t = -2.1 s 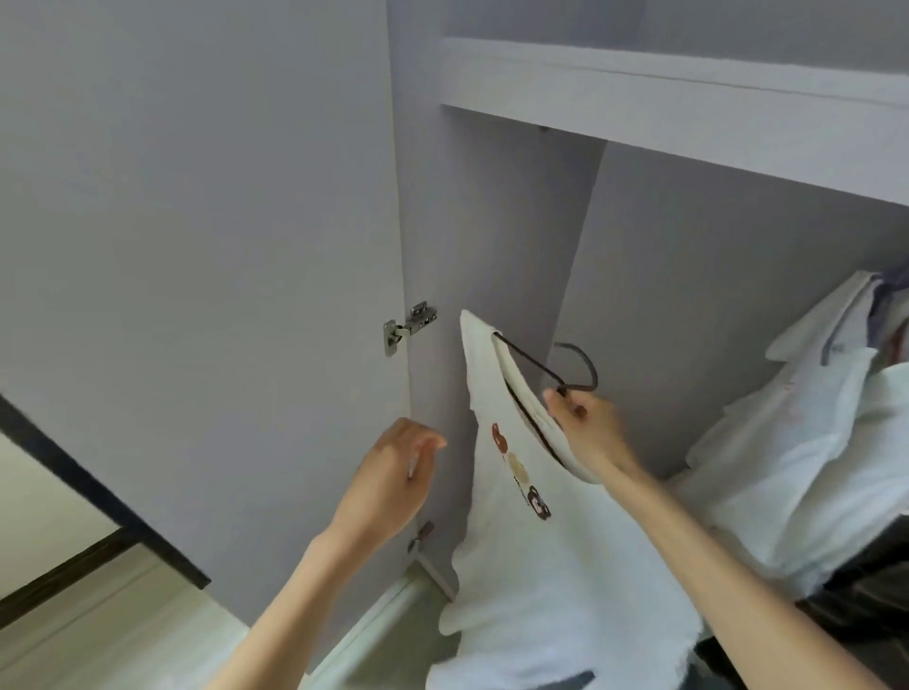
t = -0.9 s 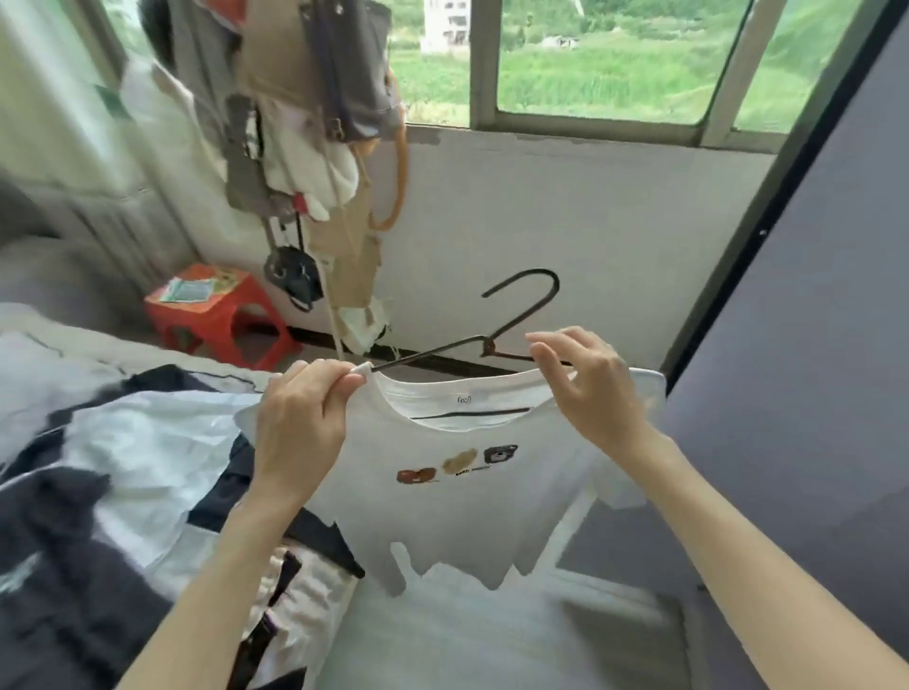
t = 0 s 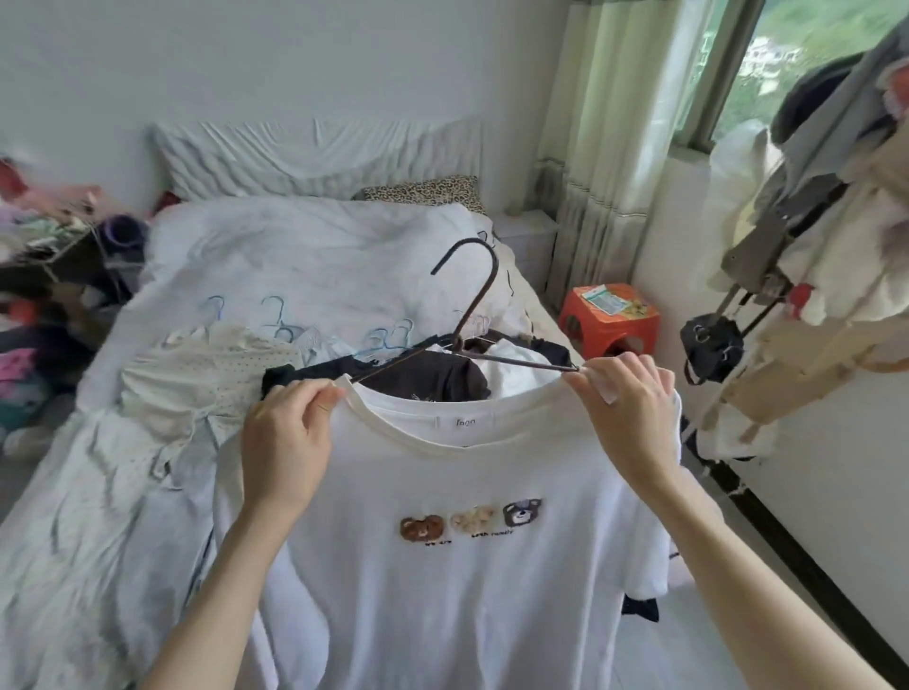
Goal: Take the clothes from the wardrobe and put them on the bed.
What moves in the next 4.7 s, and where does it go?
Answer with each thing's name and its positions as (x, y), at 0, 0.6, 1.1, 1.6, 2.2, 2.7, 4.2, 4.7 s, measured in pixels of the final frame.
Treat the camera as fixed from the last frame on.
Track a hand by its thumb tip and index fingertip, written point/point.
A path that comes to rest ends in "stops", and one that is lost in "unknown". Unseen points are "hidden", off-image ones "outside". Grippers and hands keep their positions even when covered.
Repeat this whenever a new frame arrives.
white bear-print T-shirt on dark hanger: (462, 569) (462, 366) (475, 381) (472, 406) (475, 438) stops
left hand: (332, 386)/(332, 390) (388, 243)/(385, 251) (421, 302)/(415, 310) (442, 358)/(440, 351) (453, 474)/(458, 464) (507, 414)/(526, 406) unknown
right hand: (569, 370)/(582, 377) (531, 233)/(538, 235) (510, 301)/(517, 305) (490, 351)/(498, 344) (498, 476)/(506, 463) (576, 459)/(607, 439) unknown

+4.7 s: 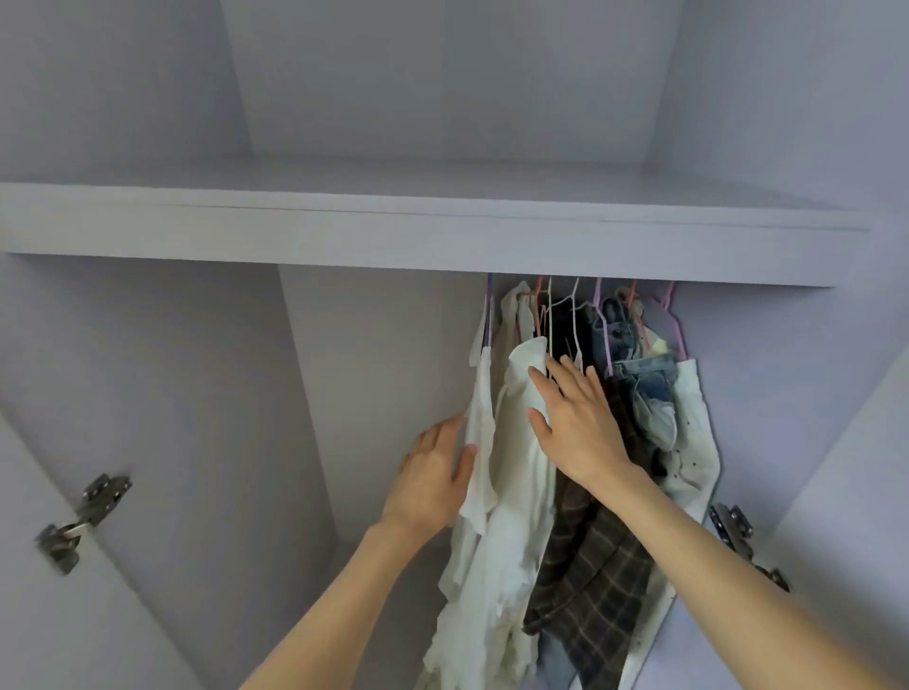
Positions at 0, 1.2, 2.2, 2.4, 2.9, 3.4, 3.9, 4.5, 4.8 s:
white pink-lettered T-shirt on purple hanger: (479, 441) (436, 484) outside outside outside hidden hidden hidden hidden
left hand: (470, 442)/(461, 406) (437, 450)/(442, 442) outside outside unknown
right hand: (529, 399)/(534, 354) (428, 372)/(433, 377) (247, 607)/(265, 617) outside/(150, 687) outside unknown

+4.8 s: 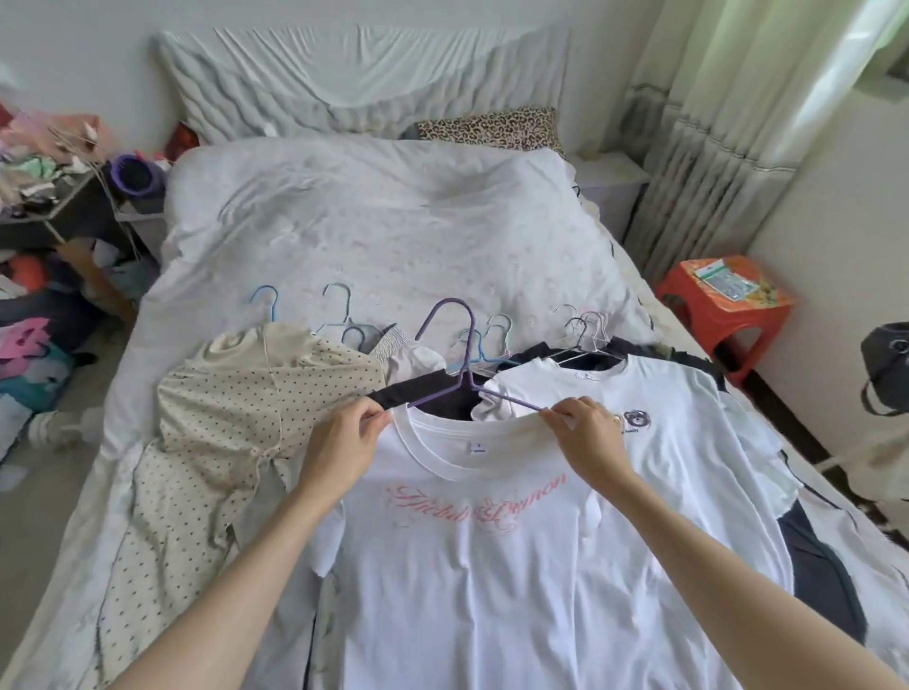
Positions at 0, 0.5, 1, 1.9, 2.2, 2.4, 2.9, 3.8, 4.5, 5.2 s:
white pink-lettered T-shirt on purple hanger: (462, 562) (458, 445) (450, 430) (452, 511) stops
left hand: (384, 413)/(379, 418) (410, 350)/(404, 357) (407, 383)/(410, 376) (435, 612)/(447, 577) (496, 580)/(502, 538) (633, 660)/(645, 601) outside unknown
right hand: (545, 406)/(551, 412) (518, 355)/(521, 363) (504, 381)/(510, 377) (503, 591)/(512, 549) (586, 624)/(612, 595) outside unknown

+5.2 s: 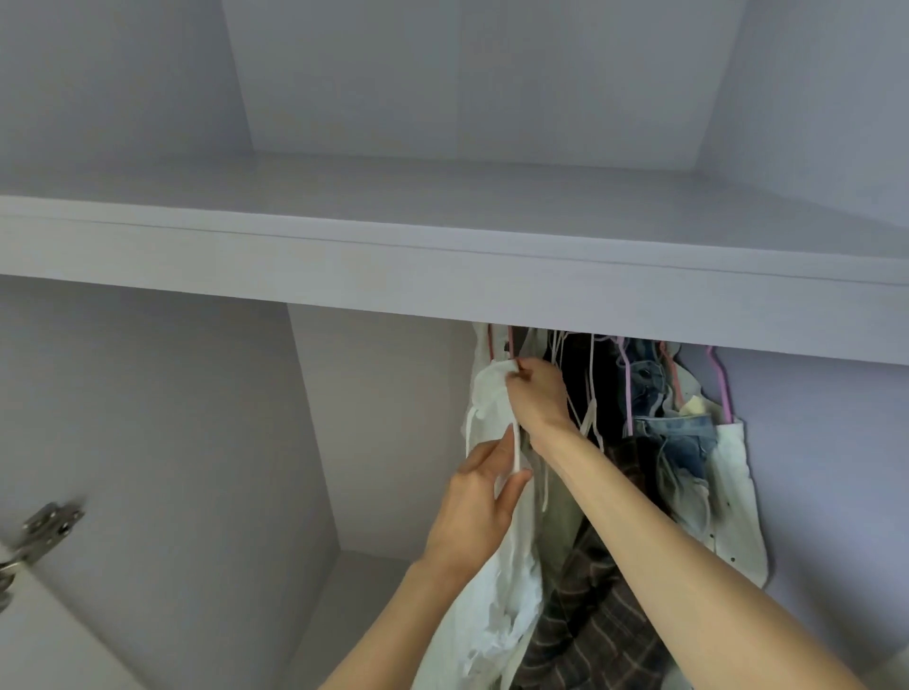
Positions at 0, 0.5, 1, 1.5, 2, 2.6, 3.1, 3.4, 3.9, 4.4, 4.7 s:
white ruffled blouse on coral hanger: (497, 555) (494, 517) (461, 569) (335, 649) outside hidden hidden hidden hidden hidden hidden
left hand: (528, 464)/(513, 417) (415, 498)/(420, 467) (254, 504)/(253, 463) (2, 595)/(34, 601) outside unknown
right hand: (517, 378)/(496, 368) (515, 375)/(492, 364) (457, 459)/(424, 444) (373, 453)/(342, 454) outside/(9, 685) unknown

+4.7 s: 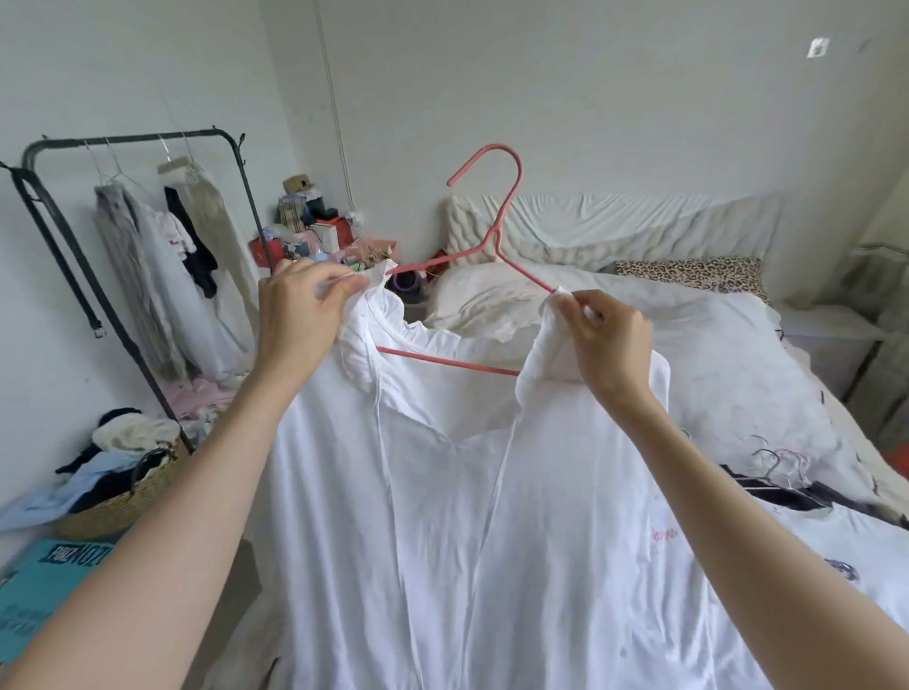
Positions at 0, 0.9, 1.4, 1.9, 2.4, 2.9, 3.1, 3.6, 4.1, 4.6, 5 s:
white ruffled blouse on coral hanger: (462, 526) (470, 466) (473, 493) (478, 528) (478, 528) (478, 528) (478, 528) hidden hidden hidden hidden
left hand: (360, 274)/(351, 273) (442, 363)/(440, 369) (453, 394)/(449, 399) (444, 438)/(447, 427) (486, 473)/(491, 465) (615, 634)/(668, 621) outside unknown
right hand: (563, 290)/(557, 304) (525, 372)/(526, 380) (525, 399)/(526, 409) (515, 452)/(522, 437) (556, 488)/(577, 467) outside outside unknown

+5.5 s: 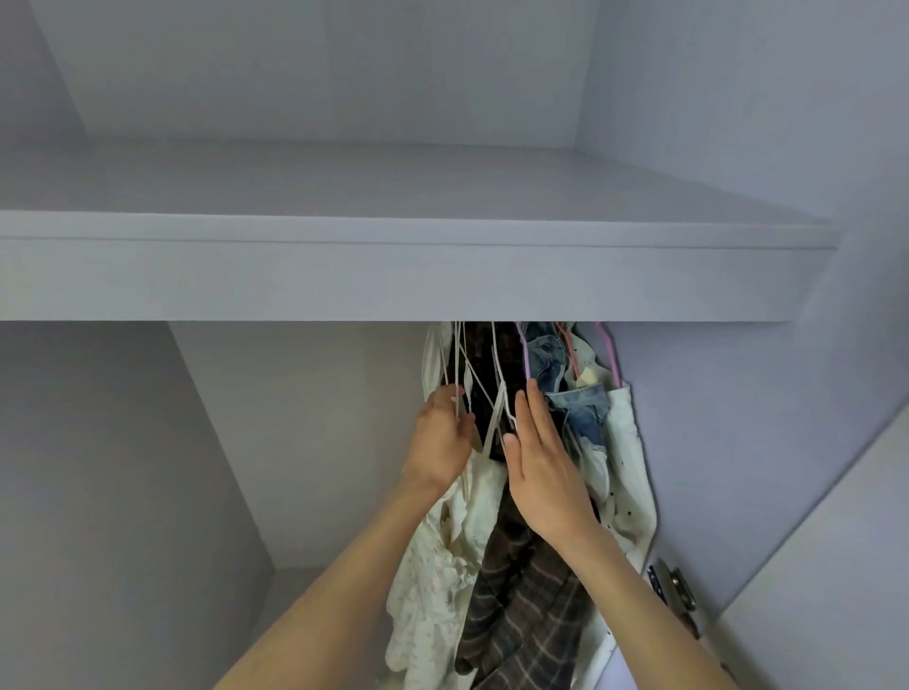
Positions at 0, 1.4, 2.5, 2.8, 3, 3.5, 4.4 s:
floral camisole on white hanger: (433, 562) (346, 676) outside outside outside hidden hidden
left hand: (464, 409)/(456, 385) (259, 581)/(281, 571) outside unknown
right hand: (504, 429)/(517, 380) (274, 439)/(268, 475) (41, 610)/(75, 613) outside unknown

